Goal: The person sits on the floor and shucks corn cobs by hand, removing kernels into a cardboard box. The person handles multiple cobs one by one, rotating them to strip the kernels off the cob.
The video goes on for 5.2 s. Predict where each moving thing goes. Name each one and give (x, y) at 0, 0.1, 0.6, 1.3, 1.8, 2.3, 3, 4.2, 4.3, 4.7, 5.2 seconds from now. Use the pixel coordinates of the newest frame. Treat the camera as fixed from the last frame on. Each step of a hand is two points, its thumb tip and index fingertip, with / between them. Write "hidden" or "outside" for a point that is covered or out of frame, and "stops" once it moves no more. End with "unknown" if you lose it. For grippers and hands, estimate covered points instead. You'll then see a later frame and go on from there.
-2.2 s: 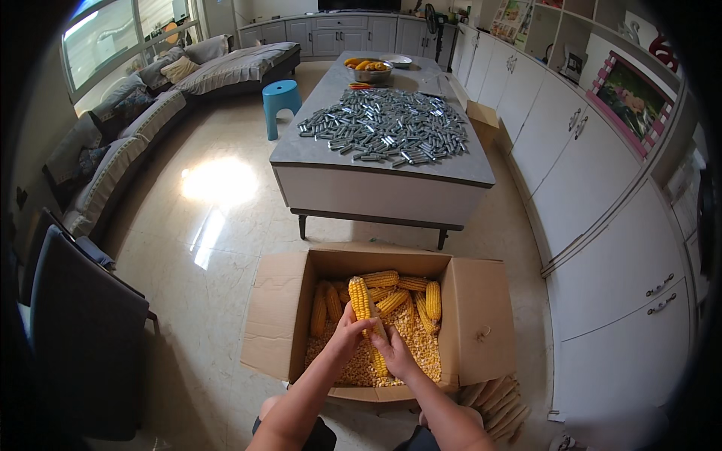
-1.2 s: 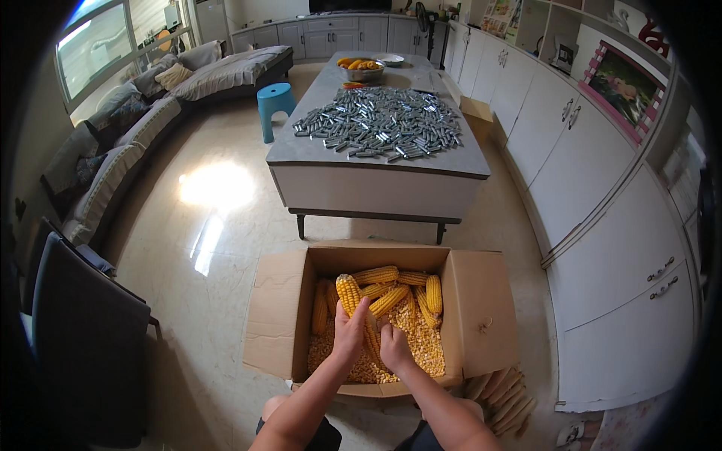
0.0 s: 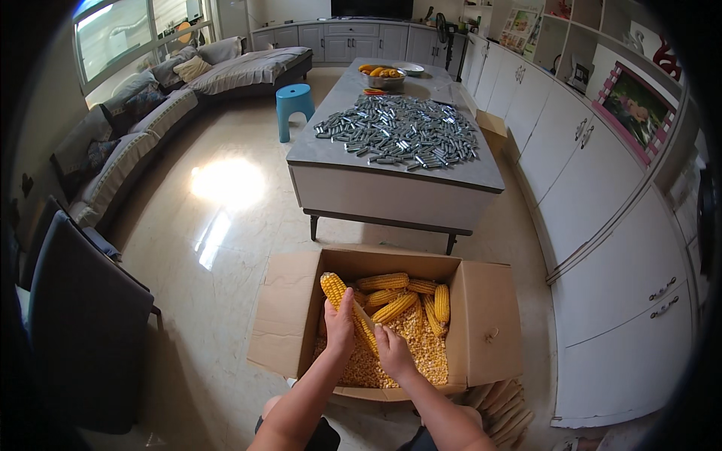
partly shelled yellow corn cob: (353, 315) (354, 315) (348, 312) (347, 312) (351, 312) (350, 315) (345, 313) (368, 320) (367, 320) stops
left hand: (347, 292)/(346, 293) (348, 292)/(346, 293) (338, 288)/(340, 291) (330, 286)/(334, 291) (332, 287)/(336, 292) (329, 288)/(333, 293) (322, 286)/(330, 293) (369, 300)/(361, 295) (370, 300)/(360, 297) (364, 295)/(357, 296) (361, 293)/(356, 297)
right hand: (377, 329)/(375, 331) (381, 327)/(376, 332) (382, 326)/(374, 323) (378, 332)/(371, 321) (395, 322)/(376, 325) (388, 328)/(379, 329) (381, 335)/(371, 323) (368, 351)/(383, 333) (366, 353)/(382, 334) stops

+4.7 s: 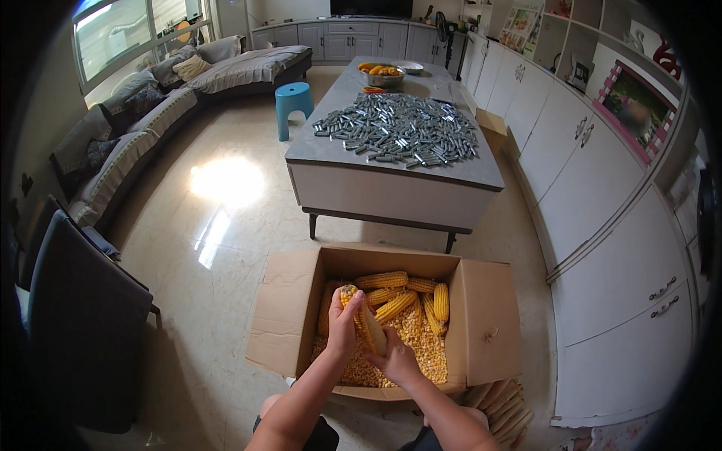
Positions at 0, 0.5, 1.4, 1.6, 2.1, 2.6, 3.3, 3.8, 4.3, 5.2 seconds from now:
left hand: (363, 294)/(356, 295) (360, 292)/(355, 296) (357, 290)/(354, 295) (357, 292)/(354, 295) (370, 302)/(368, 286) (377, 302)/(369, 290) (385, 313)/(375, 295) (391, 318)/(379, 297) (391, 320)/(380, 299) (374, 302)/(369, 299)
right hand: (364, 352)/(382, 331) (362, 353)/(379, 332) (358, 354)/(378, 332) (357, 354)/(377, 334) (364, 349)/(382, 334) (366, 346)/(380, 329) (370, 341)/(373, 324) (372, 339)/(377, 323) (374, 339)/(376, 322) (388, 327)/(381, 331)

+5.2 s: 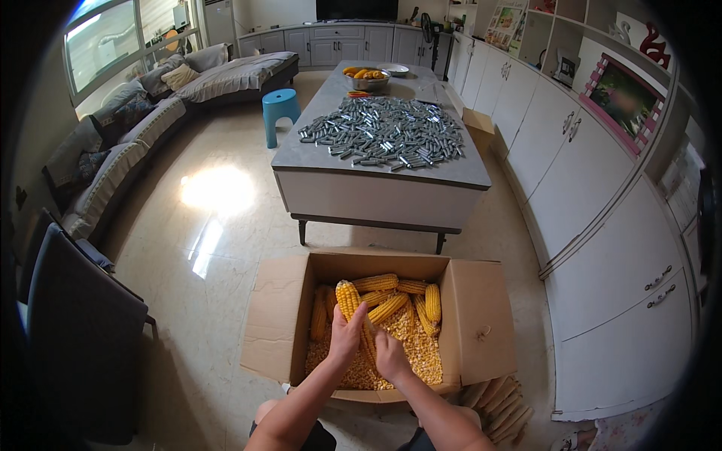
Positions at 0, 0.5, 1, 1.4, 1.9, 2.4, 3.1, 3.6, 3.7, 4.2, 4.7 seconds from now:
partly shelled yellow corn cob: (361, 322) (355, 320) (346, 317) (351, 318) (340, 317) (335, 316) (334, 319) (334, 316) (334, 316) (348, 314) (354, 321)
left hand: (363, 305)/(357, 302) (354, 301)/(349, 300) (340, 296)/(338, 298) (346, 299)/(341, 298) (326, 294)/(327, 294) (314, 290)/(318, 293) (310, 291)/(316, 296) (310, 290)/(317, 293) (308, 290)/(316, 294) (337, 295)/(338, 293) (354, 302)/(347, 300)
right hand: (378, 330)/(371, 334) (371, 329)/(368, 333) (369, 332)/(367, 337) (378, 328)/(372, 337) (370, 332)/(367, 332) (369, 333)/(361, 333) (370, 334)/(362, 334) (371, 334)/(363, 331) (368, 338)/(361, 329) (370, 334)/(369, 319) (356, 352)/(368, 333)

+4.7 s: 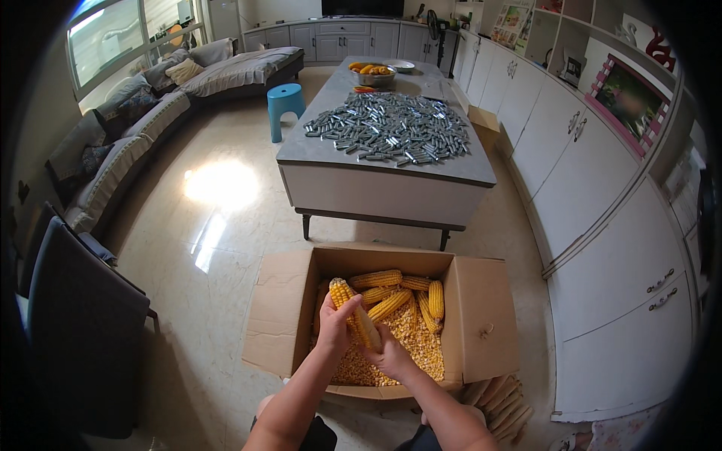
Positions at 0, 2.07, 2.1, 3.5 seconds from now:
left hand: (359, 297)/(351, 295) (371, 304)/(355, 291) (371, 305)/(357, 291) (374, 305)/(364, 302)
right hand: (359, 348)/(372, 328) (360, 347)/(371, 331) (361, 346)/(370, 329) (387, 324)/(382, 332)

